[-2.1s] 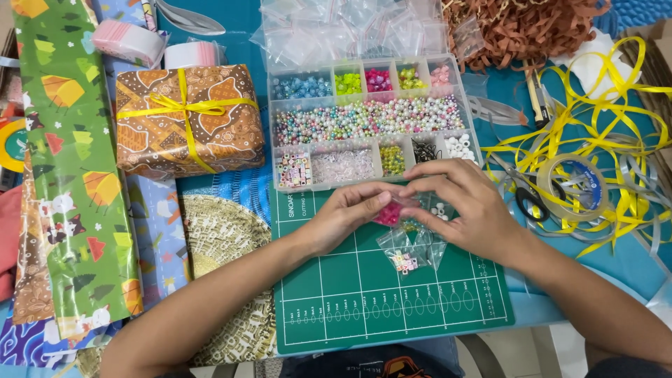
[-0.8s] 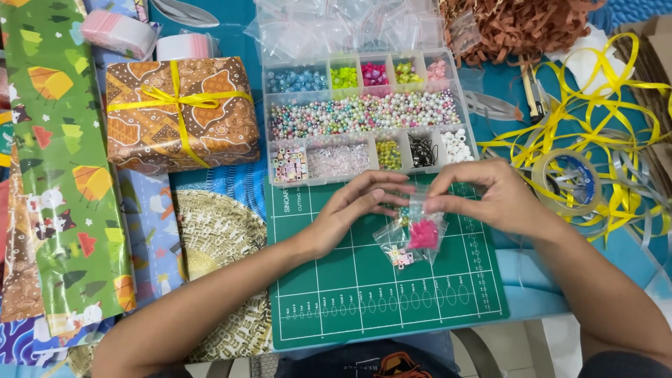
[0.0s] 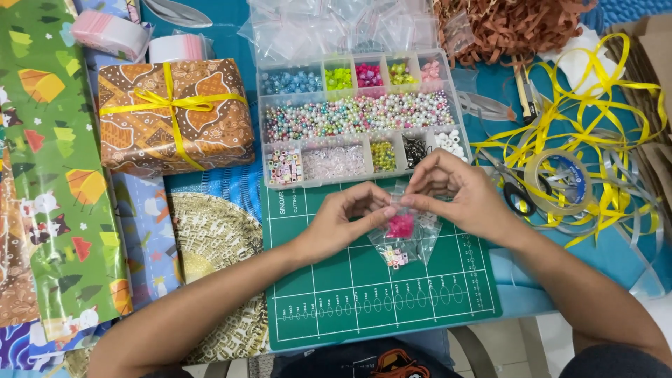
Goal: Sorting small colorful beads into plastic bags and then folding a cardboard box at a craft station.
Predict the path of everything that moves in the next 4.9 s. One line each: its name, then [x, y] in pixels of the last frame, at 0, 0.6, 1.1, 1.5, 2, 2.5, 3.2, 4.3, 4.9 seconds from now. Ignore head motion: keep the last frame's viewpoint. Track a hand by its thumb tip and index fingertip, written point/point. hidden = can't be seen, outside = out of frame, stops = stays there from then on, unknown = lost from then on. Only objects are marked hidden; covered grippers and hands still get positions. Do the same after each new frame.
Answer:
flat brown cardboard box blank: [656, 84] [656, 84] [656, 84] [656, 84] [656, 84] [656, 84] outside outside outside
left hand: [394, 213]/[396, 207] [370, 191]/[373, 205] [365, 190]/[371, 193] [366, 193]/[373, 194] [369, 201]/[376, 199] [372, 206]/[380, 204] [373, 205]/[383, 204] [372, 210]/[379, 208] [405, 197]/[421, 197]
right hand: [407, 202]/[410, 185] [398, 204]/[400, 194] [514, 91]/[505, 99] [499, 101]/[494, 109] [479, 112]/[470, 123] [488, 100]/[479, 108] [659, 130]/outside [664, 154]/outside unknown

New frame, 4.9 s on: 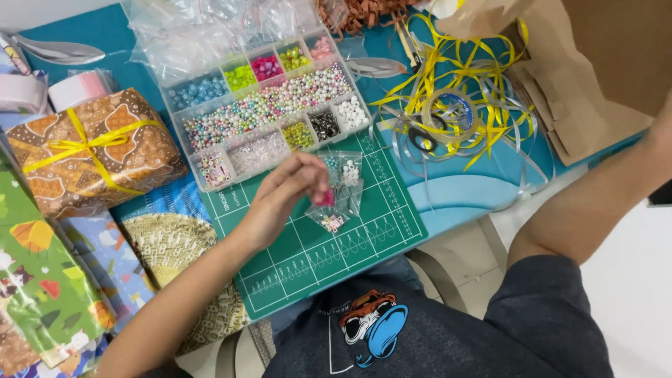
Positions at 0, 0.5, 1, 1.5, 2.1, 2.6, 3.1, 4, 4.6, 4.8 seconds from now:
small bag of pink beads: [326, 197] [326, 197] [326, 197] [326, 197] [326, 197] [353, 173] [385, 159] stops
small bag of white beads: [351, 173] [351, 173] [351, 173] [351, 173] [351, 173] [377, 153] hidden hidden hidden hidden
small bag of light blue beads: [332, 165] [332, 165] [332, 165] [332, 165] [332, 165] [356, 146] [392, 141] stops
flat brown cardboard box blank: [517, 83] [378, 145] [298, 218] [301, 223] [261, 224] [264, 216] [289, 216] [283, 229] stops
left hand: [310, 172]/[325, 167] [172, 209]/[180, 139] [174, 307]/[149, 270] [353, 270]/[358, 244] [303, 272]/[311, 266] [294, 271]/[301, 264] [316, 280]/[329, 266] [310, 250]/[308, 248] [349, 268]/[345, 230] [351, 265]/[339, 225]

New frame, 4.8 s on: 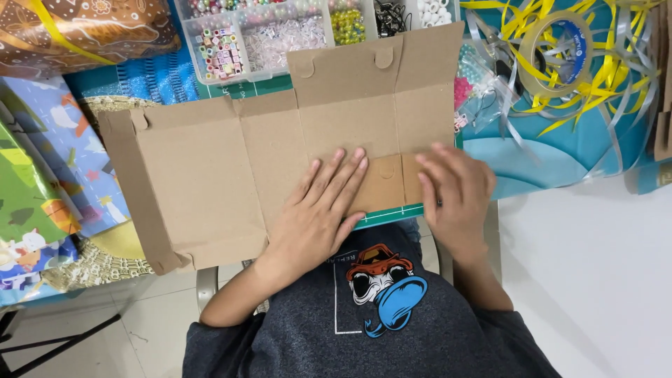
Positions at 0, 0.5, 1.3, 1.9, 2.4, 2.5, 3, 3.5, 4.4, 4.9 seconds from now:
flat brown cardboard box blank: [296, 155] [296, 152] [296, 156] [315, 153] [318, 151] [319, 150] [315, 146] [310, 145] [315, 139] [316, 140]
left hand: [368, 214]/[367, 163] [368, 209]/[368, 157] [378, 243]/[348, 153] [316, 211]/[309, 210] [321, 207]/[312, 205] [318, 218]/[314, 206] [275, 236]/[284, 221] [264, 219]/[252, 185] [196, 207]/[171, 186] [175, 180]/[171, 179]
right hand: [419, 176]/[423, 158] [407, 243]/[418, 192] [391, 250]/[388, 187] [417, 217]/[414, 188] [385, 205]/[351, 196] [383, 207]/[344, 205] [326, 213]/[341, 206] [311, 218]/[280, 223] [295, 240]/[271, 229] [296, 241]/[272, 230]

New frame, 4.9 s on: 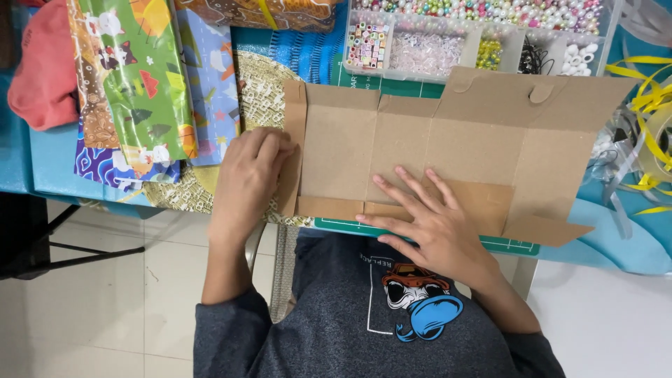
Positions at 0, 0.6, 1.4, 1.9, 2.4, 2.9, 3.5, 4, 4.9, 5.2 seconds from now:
flat brown cardboard box blank: [430, 155] [439, 160] [440, 164] [440, 169] [440, 177] [438, 178] [434, 178] [439, 177] [428, 187] [425, 188]
left hand: [293, 151]/[291, 149] [301, 146]/[324, 112] [411, 221]/[376, 120] [408, 224]/[378, 124] [417, 220]/[378, 127] [416, 216]/[415, 141] [457, 218]/[418, 139] [457, 212]/[424, 139] [450, 214]/[481, 182] [445, 216]/[484, 194]
right hand: [378, 240]/[359, 222] [381, 241]/[362, 223] [400, 216]/[405, 173] [408, 209]/[407, 174] [399, 167]/[426, 119] [429, 210]/[406, 182] [510, 196]/[525, 167] [472, 160]/[552, 94] [517, 197]/[511, 173] [547, 197]/[567, 182]

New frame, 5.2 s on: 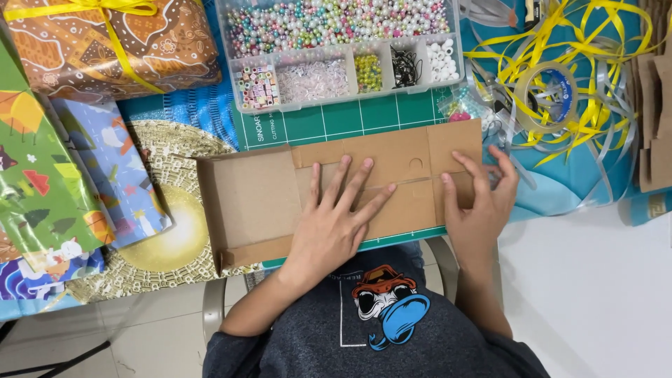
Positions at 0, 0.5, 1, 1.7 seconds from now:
flat brown cardboard box blank: [344, 194] [325, 198] stops
left hand: [370, 214]/[395, 184] [367, 216]/[394, 186] [355, 211]/[362, 172] [318, 247]/[283, 180]
right hand: [449, 170]/[458, 153] [416, 217]/[431, 168] [365, 202]/[377, 141] [367, 204]/[380, 150]

